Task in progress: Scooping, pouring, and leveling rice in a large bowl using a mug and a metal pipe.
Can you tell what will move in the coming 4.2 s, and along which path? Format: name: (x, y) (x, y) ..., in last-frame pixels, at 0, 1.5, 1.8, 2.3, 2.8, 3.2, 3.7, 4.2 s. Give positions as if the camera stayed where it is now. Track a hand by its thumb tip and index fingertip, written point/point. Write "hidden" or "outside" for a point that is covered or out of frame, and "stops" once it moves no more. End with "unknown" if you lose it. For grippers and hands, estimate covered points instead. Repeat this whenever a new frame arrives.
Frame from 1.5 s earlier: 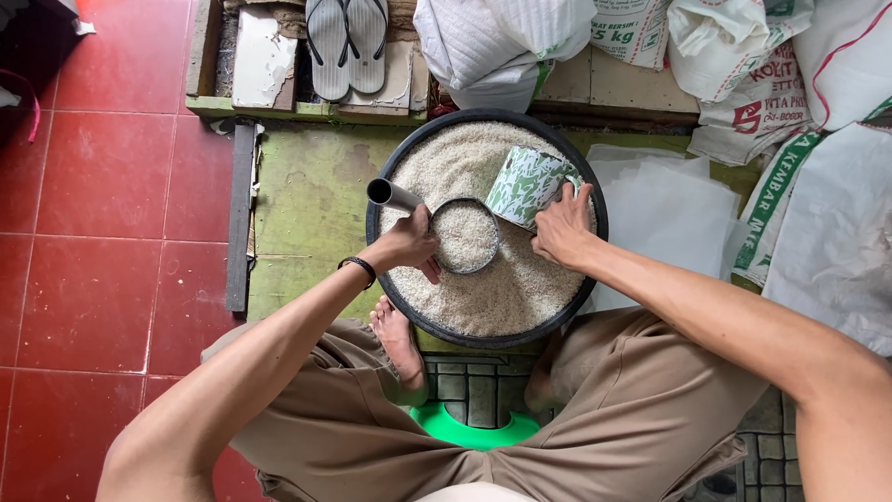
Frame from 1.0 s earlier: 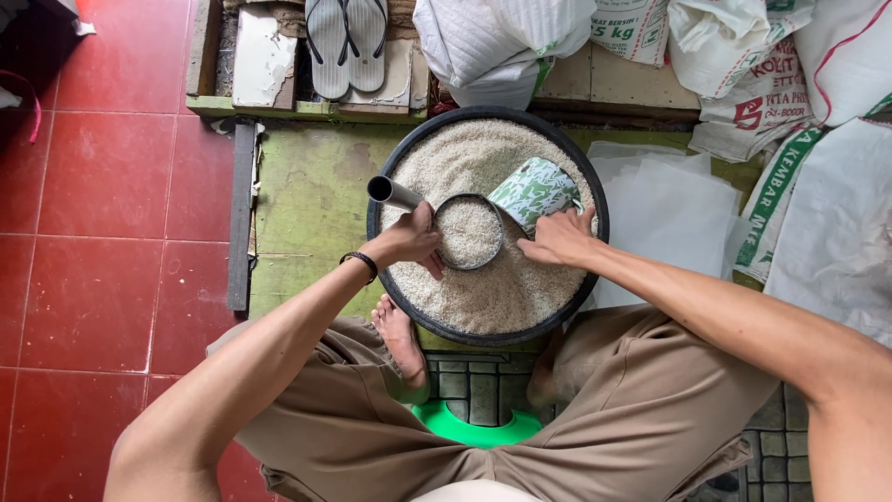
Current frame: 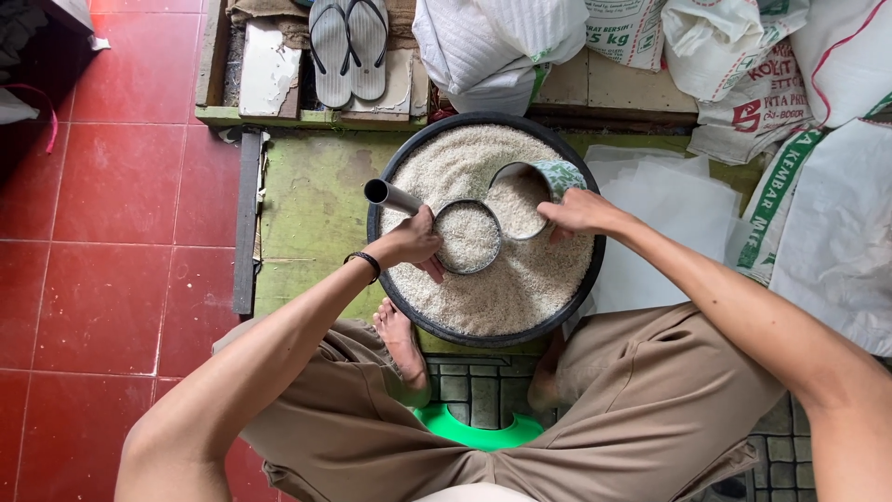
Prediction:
green and white marbled enamel mug: (532, 197) (556, 126) (521, 171) (517, 183) (523, 146) (504, 160) (493, 165) (492, 168)
left hand: (432, 242)/(430, 231) (448, 227)/(438, 246) (481, 155)/(467, 147) (470, 171)/(482, 151) (457, 221)/(464, 211) (428, 247)/(427, 239) (433, 237)/(436, 229) (435, 250)/(431, 239)
right hand: (544, 218)/(563, 239) (573, 164)/(605, 191) (541, 208)/(553, 244) (528, 227)/(518, 234) (524, 208)/(546, 238) (523, 215)/(549, 232) (521, 220)/(544, 226) (520, 221)/(541, 222)

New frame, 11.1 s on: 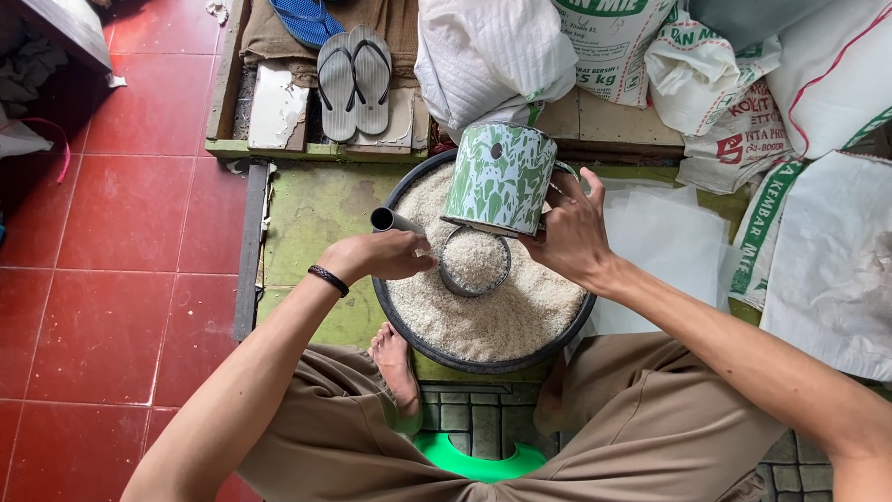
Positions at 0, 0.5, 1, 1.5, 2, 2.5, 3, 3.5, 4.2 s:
green and white marbled enamel mug: (499, 179) (506, 172) (502, 170) (499, 170) (498, 168) (508, 168) (515, 180) (508, 198) (487, 195)
right hand: (528, 237)/(552, 239) (537, 229)/(555, 231) (530, 228)/(551, 230) (526, 227)/(547, 230) (527, 225)/(547, 229) (531, 226)/(555, 229) (539, 238)/(563, 238) (535, 256)/(556, 251) (516, 252)/(537, 243)

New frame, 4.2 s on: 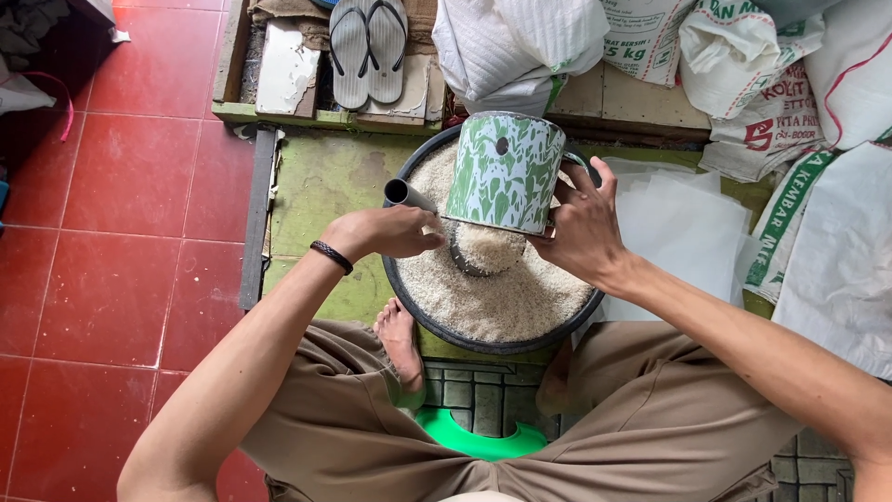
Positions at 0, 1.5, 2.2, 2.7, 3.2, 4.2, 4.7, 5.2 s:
green and white marbled enamel mug: (505, 173) (594, 129) (674, 107) (662, 264) hidden hidden (644, 302) (644, 302)
gray metal pipe: (411, 198) (426, 191) (429, 183) (424, 180) (418, 172) (422, 154) (422, 147) (462, 160)
left hand: (445, 245)/(439, 239) (434, 197)/(421, 186) (447, 170)/(430, 160) (434, 150)/(417, 145) (407, 132)/(402, 132) (384, 98)/(384, 103) (348, 82)/(359, 91) (365, 87)/(381, 103)
right hand: (532, 233)/(554, 225) (600, 176)/(623, 163) (680, 138)/(696, 174) (700, 379)/(691, 340) unknown

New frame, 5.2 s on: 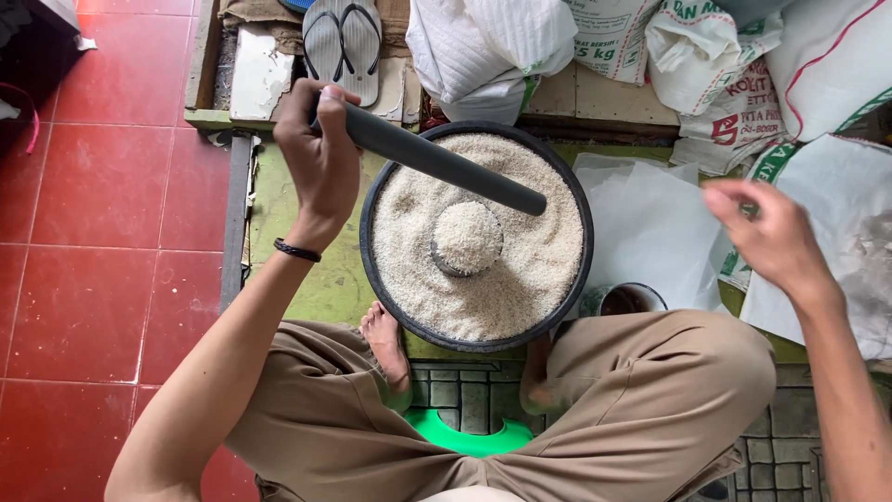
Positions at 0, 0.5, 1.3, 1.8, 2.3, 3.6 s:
gray metal pipe: (436, 162) (467, 175) (473, 200) (474, 206) (474, 211) (476, 221)
left hand: (336, 92)/(354, 107) (424, 184)/(420, 161) (434, 218)/(422, 200) (434, 225)/(424, 206) (434, 230)/(424, 210) (439, 239)/(429, 220)
right hand: (708, 194)/(707, 191) (520, 197)/(523, 185) (504, 207)/(510, 195) (517, 210)/(509, 201) (517, 218)/(511, 206) (527, 232)/(515, 220)

